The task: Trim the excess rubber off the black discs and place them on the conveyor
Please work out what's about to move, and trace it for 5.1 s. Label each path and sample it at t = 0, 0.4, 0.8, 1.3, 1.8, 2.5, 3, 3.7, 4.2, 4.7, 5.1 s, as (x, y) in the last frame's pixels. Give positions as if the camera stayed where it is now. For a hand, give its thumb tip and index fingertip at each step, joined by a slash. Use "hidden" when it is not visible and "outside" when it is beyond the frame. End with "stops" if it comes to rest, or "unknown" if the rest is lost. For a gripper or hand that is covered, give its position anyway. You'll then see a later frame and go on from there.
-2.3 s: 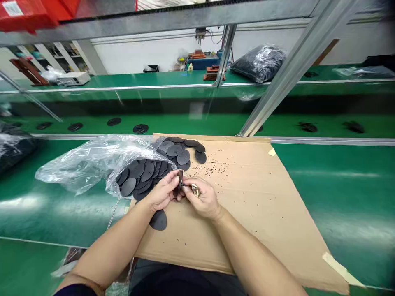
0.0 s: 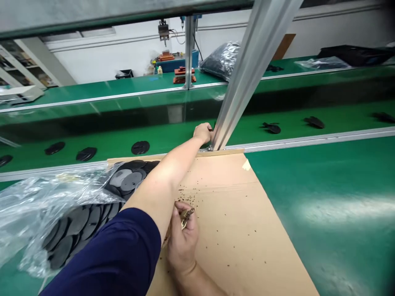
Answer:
small cutting pliers: (186, 217) (166, 217) (159, 221) (129, 234) (136, 233) (142, 231) (139, 237) (136, 242) (134, 242) (146, 233) (149, 231)
stack of black rubber discs: (210, 130) (124, 147) (18, 261) (52, 267) (63, 263) (67, 259) (60, 265) (59, 264) (53, 266) (65, 263) (68, 259)
left hand: (211, 133)/(211, 132) (140, 131)/(141, 125) (89, 210)/(97, 193) (103, 233)/(110, 214) (103, 228)/(112, 207) (106, 227)/(112, 209) (102, 230)/(110, 209) (99, 235)/(107, 212) (94, 233)/(106, 207) (106, 236)/(107, 209) (111, 231)/(105, 209)
right hand: (176, 210)/(175, 207) (153, 217)/(169, 194) (145, 226)/(156, 198) (132, 241)/(129, 218) (135, 240)/(133, 219) (147, 237)/(135, 223) (137, 245)/(132, 242) (134, 247)/(125, 232) (134, 249)/(125, 232) (128, 243)/(136, 229) (142, 236)/(141, 227)

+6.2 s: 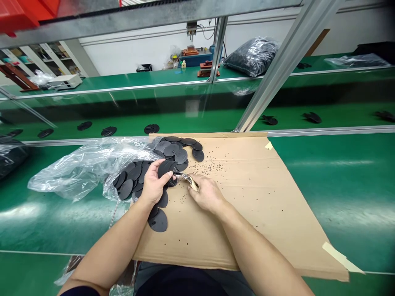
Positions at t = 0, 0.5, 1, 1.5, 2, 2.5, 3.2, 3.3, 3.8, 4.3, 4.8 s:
small cutting pliers: (191, 182) (191, 182) (194, 178) (192, 182) (179, 186) (178, 187) (206, 169) (207, 162) (210, 155) (196, 173) (194, 176)
stack of black rubber discs: (167, 169) (169, 168) (166, 166) (166, 173) (166, 178) (166, 181) (173, 172) (171, 171) (167, 166) (169, 171) (172, 175)
black rubber disc: (197, 155) (197, 155) (197, 155) (197, 155) (197, 155) (197, 155) (197, 155) (197, 155) (197, 154) (182, 175) (181, 174)
left hand: (172, 172)/(164, 161) (171, 171)/(167, 161) (167, 169)/(164, 164) (163, 167)/(164, 163) (168, 167)/(171, 166) (170, 169)/(173, 168) (171, 170)/(170, 165) (169, 170)/(168, 166) (171, 171)/(170, 173) (177, 178)/(174, 173) (177, 178)/(178, 171)
right hand: (192, 187)/(185, 181) (186, 190)/(183, 184) (187, 186)/(183, 179) (188, 185)/(183, 173) (182, 191)/(176, 175) (184, 193)/(176, 177) (203, 171)/(199, 162) (202, 164)/(202, 157) (201, 158)/(201, 156) (194, 175)/(189, 168) (183, 176)/(188, 180)

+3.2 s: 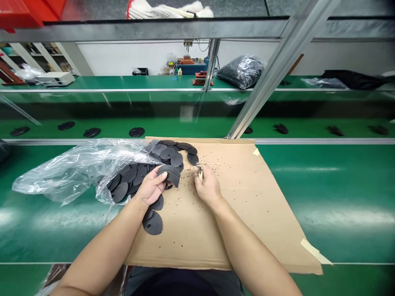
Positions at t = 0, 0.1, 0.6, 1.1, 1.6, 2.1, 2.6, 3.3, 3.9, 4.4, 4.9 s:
small cutting pliers: (200, 172) (201, 166) (204, 159) (192, 176) (190, 179) (190, 179) (187, 181) (188, 182) (185, 190) (186, 187) (205, 170)
stack of black rubber discs: (169, 174) (168, 174) (164, 169) (166, 173) (169, 177) (169, 176) (171, 180) (170, 176) (172, 180) (172, 178) (162, 139)
black rubber disc: (193, 159) (193, 159) (192, 157) (179, 178) (178, 176) (177, 176) (179, 181) hidden hidden hidden hidden
left hand: (167, 173)/(167, 167) (166, 173)/(165, 169) (168, 173)/(167, 176) (174, 180)/(170, 175) (174, 180)/(174, 174) (174, 181)/(175, 174) (175, 184)/(174, 180) (172, 177)/(170, 164) (171, 181)/(178, 172) (172, 179)/(175, 170) (164, 140)/(160, 128)
right hand: (197, 174)/(194, 166) (197, 167)/(196, 161) (195, 162)/(196, 160) (189, 178)/(185, 171) (179, 179)/(183, 183) (180, 179)/(180, 170) (177, 182)/(182, 185) (177, 184)/(176, 176) (178, 186)/(172, 183) (178, 185)/(173, 180) (197, 166)/(196, 164)

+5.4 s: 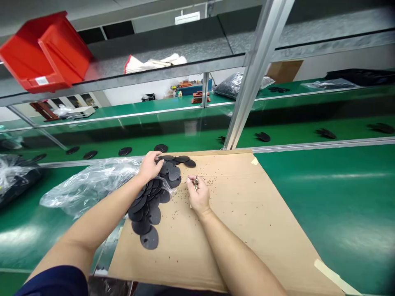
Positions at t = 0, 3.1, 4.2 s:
small cutting pliers: (196, 183) (223, 170) (183, 192)
stack of black rubber discs: (222, 140) (218, 134) (157, 188)
left hand: (163, 159)/(162, 153) (212, 133)/(207, 131) (163, 184)/(163, 180)
right hand: (189, 178)/(189, 177) (216, 172)/(223, 165) (179, 193)/(178, 184)

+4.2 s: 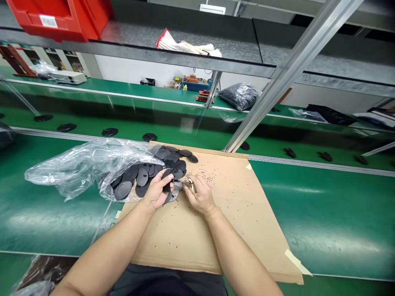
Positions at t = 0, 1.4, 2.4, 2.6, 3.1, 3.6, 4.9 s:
small cutting pliers: (190, 185) (188, 187) (183, 188) (181, 189) (180, 190) (180, 191) (189, 186)
stack of black rubber discs: (167, 178) (167, 176) (169, 180) (170, 182) (172, 183) (173, 185) (169, 178)
left hand: (173, 175)/(170, 171) (174, 176)/(167, 169) (174, 176)/(173, 169) (174, 177)/(175, 171) (175, 178)/(176, 173) (176, 178)/(177, 175) (171, 171)/(170, 168)
right hand: (186, 186)/(186, 177) (188, 187)/(183, 181) (185, 192)/(180, 184) (184, 192)/(180, 184) (183, 193)/(179, 185) (184, 194)/(179, 188) (189, 189)/(185, 184)

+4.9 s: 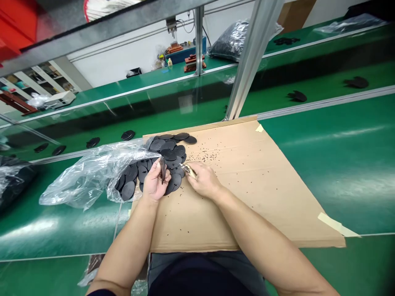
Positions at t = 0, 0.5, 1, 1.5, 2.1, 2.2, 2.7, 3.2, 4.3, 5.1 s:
small cutting pliers: (189, 171) (174, 186) (202, 170) (201, 172) (196, 167) (195, 168) (194, 168) (194, 170) (191, 180) (190, 178)
stack of black rubber discs: (163, 170) (157, 165) (162, 161) (174, 172) (170, 171) (171, 171) (173, 171) (175, 174) stops
black rubber disc: hidden (174, 174) (187, 171) (188, 173) (182, 170) (182, 170) (182, 172) (184, 174) hidden hidden
left hand: (162, 163)/(162, 159) (152, 161)/(150, 159) (162, 166)/(157, 164) (180, 176)/(178, 168) (177, 172)/(174, 164) (177, 172)/(174, 164) (179, 174)/(177, 166) (180, 176)/(179, 169) (175, 172)/(180, 166) (175, 170)/(181, 166)
right hand: (189, 175)/(184, 171) (178, 186)/(173, 183) (192, 173)/(190, 166) (193, 175)/(190, 169) (186, 170)/(192, 173) (186, 170)/(192, 172) (183, 171)/(187, 172) (182, 173)/(190, 176) (182, 178)/(178, 177) (182, 175)/(179, 175)

